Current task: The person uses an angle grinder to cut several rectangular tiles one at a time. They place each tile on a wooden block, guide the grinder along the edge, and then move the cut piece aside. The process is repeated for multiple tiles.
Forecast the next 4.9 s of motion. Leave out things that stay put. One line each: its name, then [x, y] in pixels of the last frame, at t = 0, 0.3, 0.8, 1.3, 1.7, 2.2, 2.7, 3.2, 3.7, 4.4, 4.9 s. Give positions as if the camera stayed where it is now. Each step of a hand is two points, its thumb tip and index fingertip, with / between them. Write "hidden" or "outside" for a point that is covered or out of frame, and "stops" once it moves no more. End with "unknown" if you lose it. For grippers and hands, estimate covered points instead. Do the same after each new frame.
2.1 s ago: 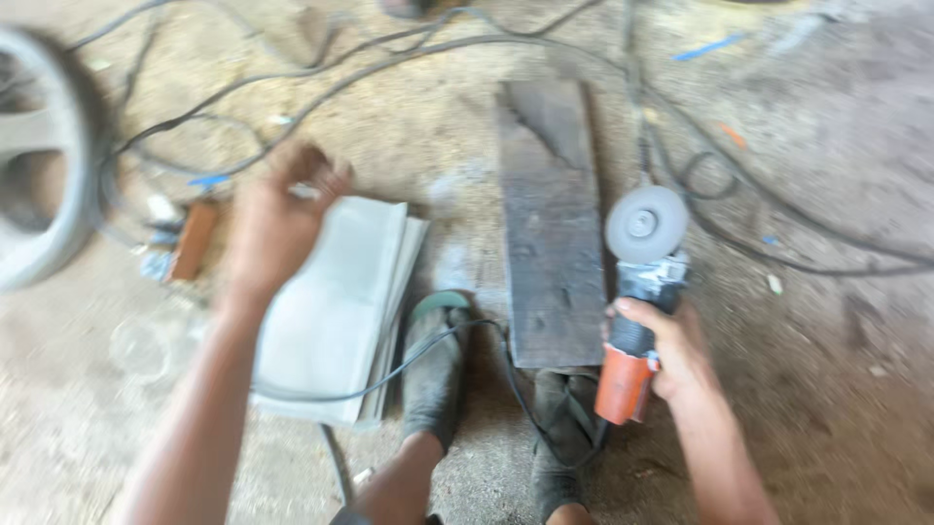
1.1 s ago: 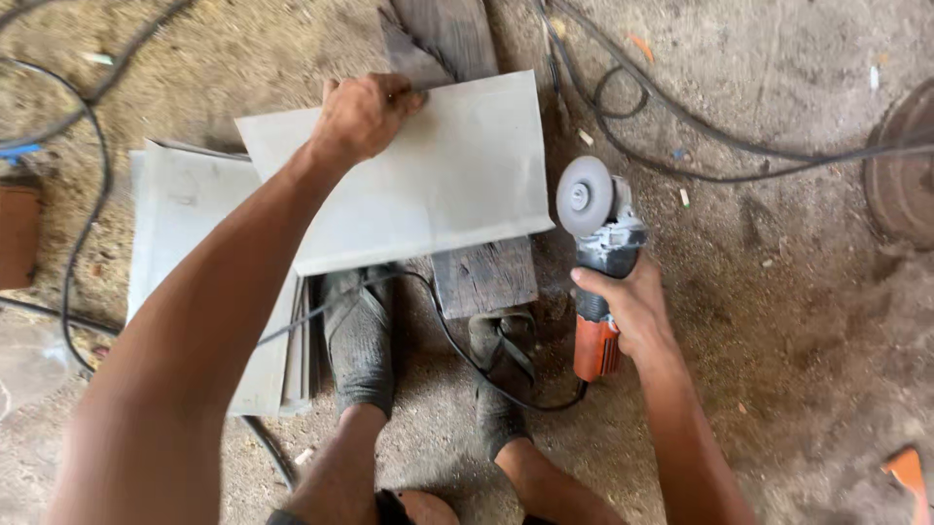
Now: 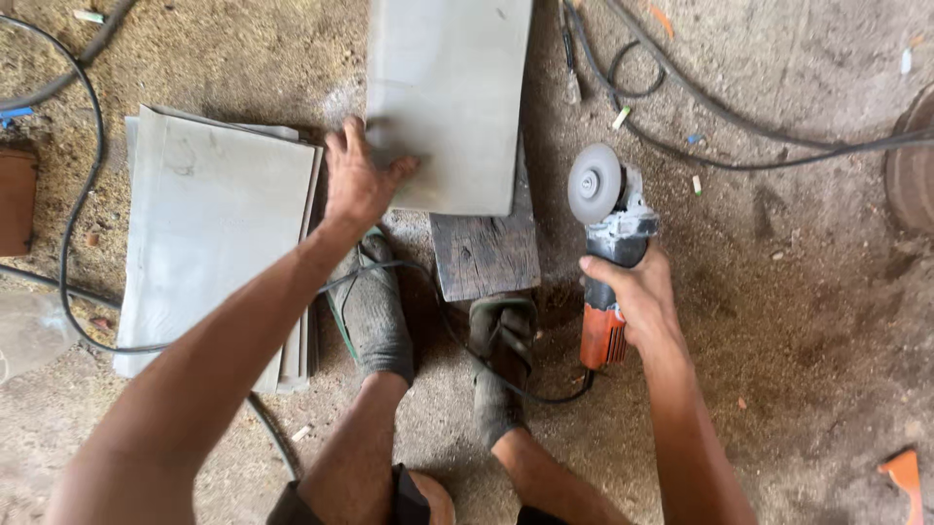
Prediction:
orange and black angle grinder: [613, 258] [611, 268] [593, 269] [602, 281] [598, 286] [599, 294] [597, 292] [590, 295] stops
gray rectangular tile sheet: [447, 90] [457, 97] [463, 97] [467, 117] [468, 119] [472, 103] [472, 103] [472, 103] [472, 103] [472, 103] [461, 106]
left hand: [412, 165]/[359, 115] [434, 158]/[398, 140] [448, 161]/[416, 150] [451, 144]/[403, 128] [447, 143]/[402, 118] [338, 125]/[195, 88] [424, 231]/[360, 212] [418, 280]/[373, 261] [428, 274]/[392, 254] [397, 252]/[373, 225] [433, 147]/[381, 126]
right hand: [585, 267]/[605, 241] [583, 278]/[605, 249] [565, 280]/[590, 250] [574, 294]/[599, 263] [570, 297]/[595, 266] [571, 300]/[593, 266] [571, 304]/[584, 281] [571, 309]/[592, 272] [558, 301]/[574, 270] [560, 297]/[575, 276] [561, 295]/[584, 264]

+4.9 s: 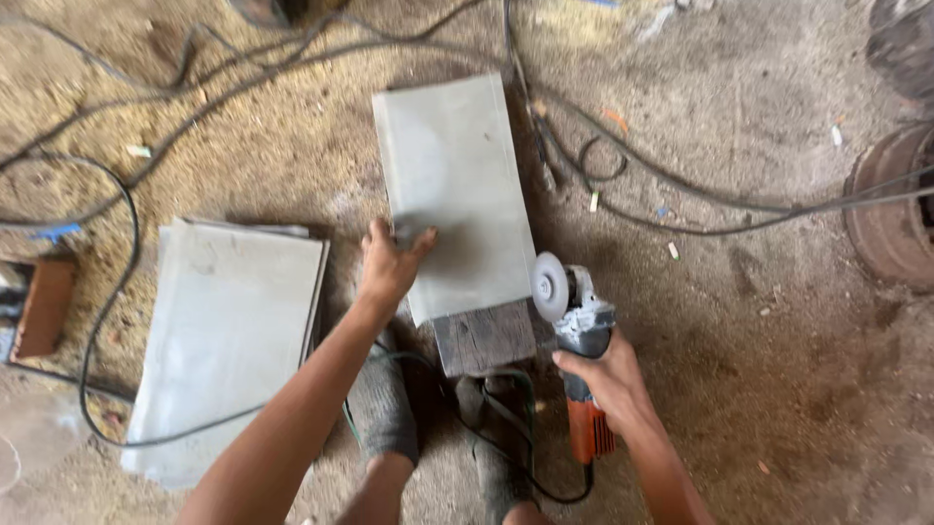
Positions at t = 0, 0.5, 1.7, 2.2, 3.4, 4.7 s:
orange and black angle grinder: [584, 351] [594, 365] [593, 369] [591, 367] [589, 354] [587, 348]
left hand: [431, 232]/[385, 218] [426, 247]/[404, 216] [435, 245]/[408, 216] [436, 244]/[404, 216] [435, 248]/[386, 204] [433, 251]/[386, 204]
right hand: [559, 359]/[578, 328] [566, 377]/[586, 343] [567, 380]/[589, 349] [565, 376]/[588, 346] [561, 364]/[586, 334] [560, 359]/[582, 329]

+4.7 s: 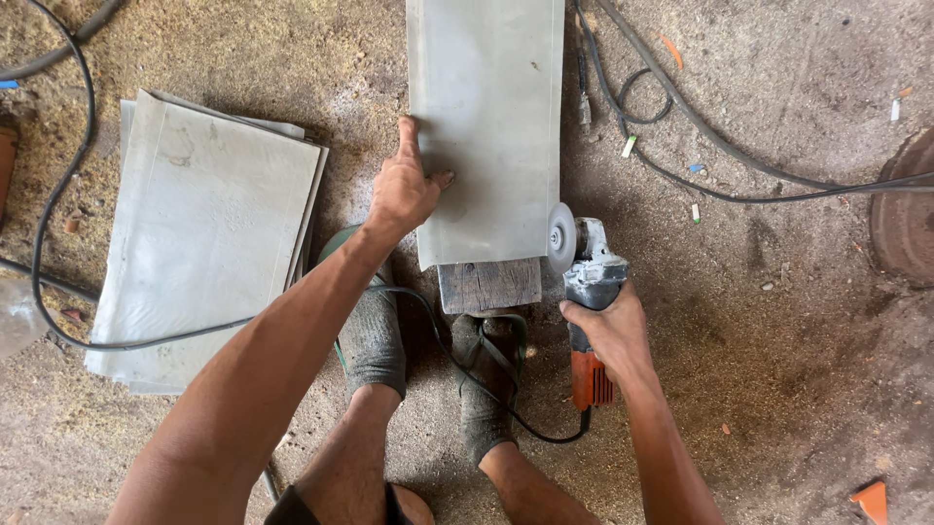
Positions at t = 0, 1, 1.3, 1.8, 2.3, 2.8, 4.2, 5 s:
orange and black angle grinder: [593, 302] [592, 295] [592, 290] [592, 288] [592, 285] [592, 284] [589, 281] [589, 276]
left hand: [442, 177]/[395, 115] [445, 177]/[396, 111] [442, 183]/[395, 121] [440, 185]/[394, 123] [442, 188]/[394, 126] [440, 193]/[395, 129] stops
right hand: [564, 310]/[589, 282] [564, 305]/[589, 274] [563, 300]/[588, 273] [564, 299]/[588, 272] [563, 296]/[585, 267] [562, 294]/[585, 266] [560, 294]/[582, 266] [559, 287]/[580, 257]

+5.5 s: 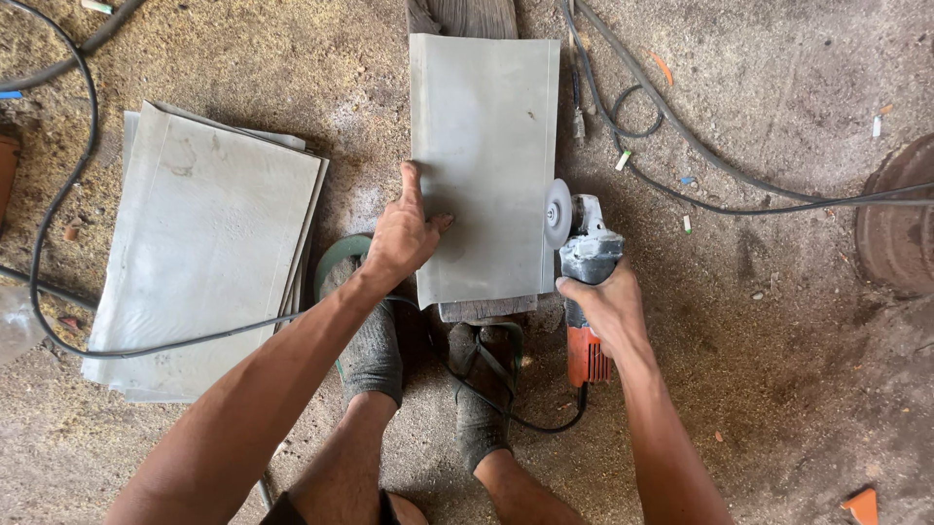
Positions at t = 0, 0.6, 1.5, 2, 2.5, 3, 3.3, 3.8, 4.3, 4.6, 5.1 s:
orange and black angle grinder: [588, 279] [592, 286] [600, 248] [521, 206] [510, 267] [449, 279] [474, 294] [473, 291] [471, 285] [464, 287] [460, 286]
gray rectangular tile sheet: [485, 169] [481, 190] stops
left hand: [443, 217]/[395, 157] [444, 235]/[390, 183] [571, 349]/[561, 291] [513, 307]/[490, 259] [515, 190]/[513, 189] [450, 166]/[498, 203] [474, 169]/[524, 205] [485, 165]/[533, 196] [476, 154]/[529, 195] [474, 150]/[530, 194] [464, 143]/[522, 186]
right hand: [561, 288]/[583, 260] [563, 294]/[582, 267] [598, 232]/[580, 224] [492, 241]/[488, 216] [500, 324]/[467, 264] [560, 258]/[553, 252] [593, 209]/[573, 236] [586, 189]/[583, 194] [576, 176]/[578, 190] [548, 184]/[576, 201] [538, 175]/[573, 204]

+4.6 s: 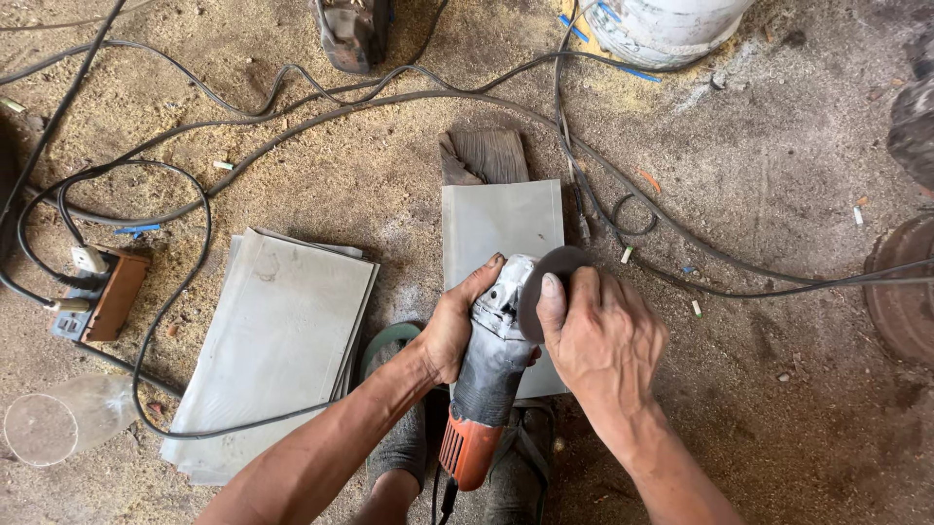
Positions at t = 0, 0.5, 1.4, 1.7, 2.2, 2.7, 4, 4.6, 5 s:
orange and black angle grinder: [492, 363] [488, 363] [479, 365] [481, 360] [497, 352] [590, 312] [614, 368] stops
left hand: [495, 255]/[541, 286] [487, 250]/[535, 280] [474, 254]/[530, 293] [481, 253]/[534, 287] [482, 243]/[535, 261] [537, 305]/[548, 315] [500, 292]/[457, 223] [488, 293]/[468, 224] [494, 293]/[468, 225]
right hand: [553, 278]/[578, 290] [543, 271]/[574, 292] [587, 273]/[585, 292] [602, 287]/[579, 306] [529, 383]/[476, 350] [599, 325]/[564, 306] [589, 384]/[603, 357] stops

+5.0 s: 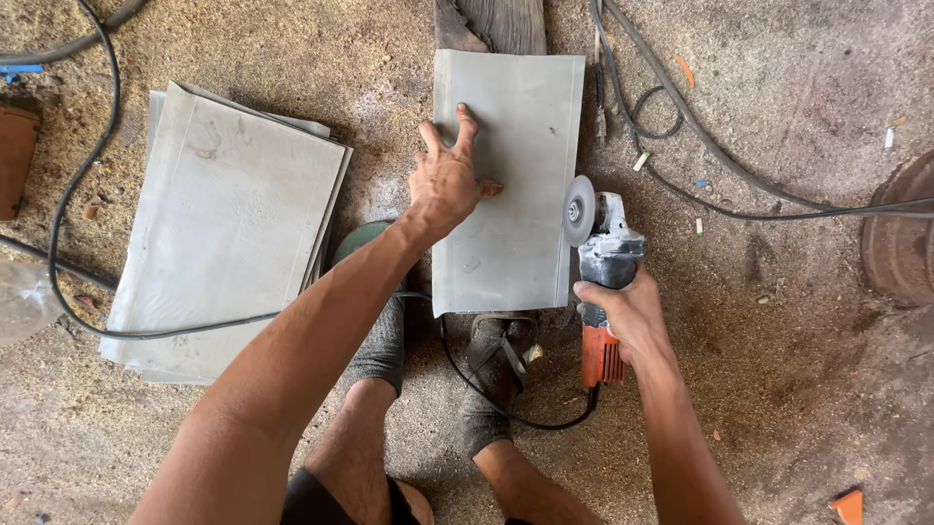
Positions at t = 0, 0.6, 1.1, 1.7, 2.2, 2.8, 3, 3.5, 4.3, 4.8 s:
orange and black angle grinder: [607, 277] [609, 263] [610, 246] [614, 227] [614, 207] [617, 175] [618, 162] [619, 133] [622, 126] [618, 166]
right hand: [579, 292]/[595, 266] [580, 278]/[596, 250] [583, 262]/[597, 238] [584, 244]/[596, 221] [586, 223]/[596, 202] [588, 191]/[599, 173] [588, 177]/[598, 161] [591, 150]/[597, 137] [593, 143]/[599, 130] [590, 184]/[599, 166]

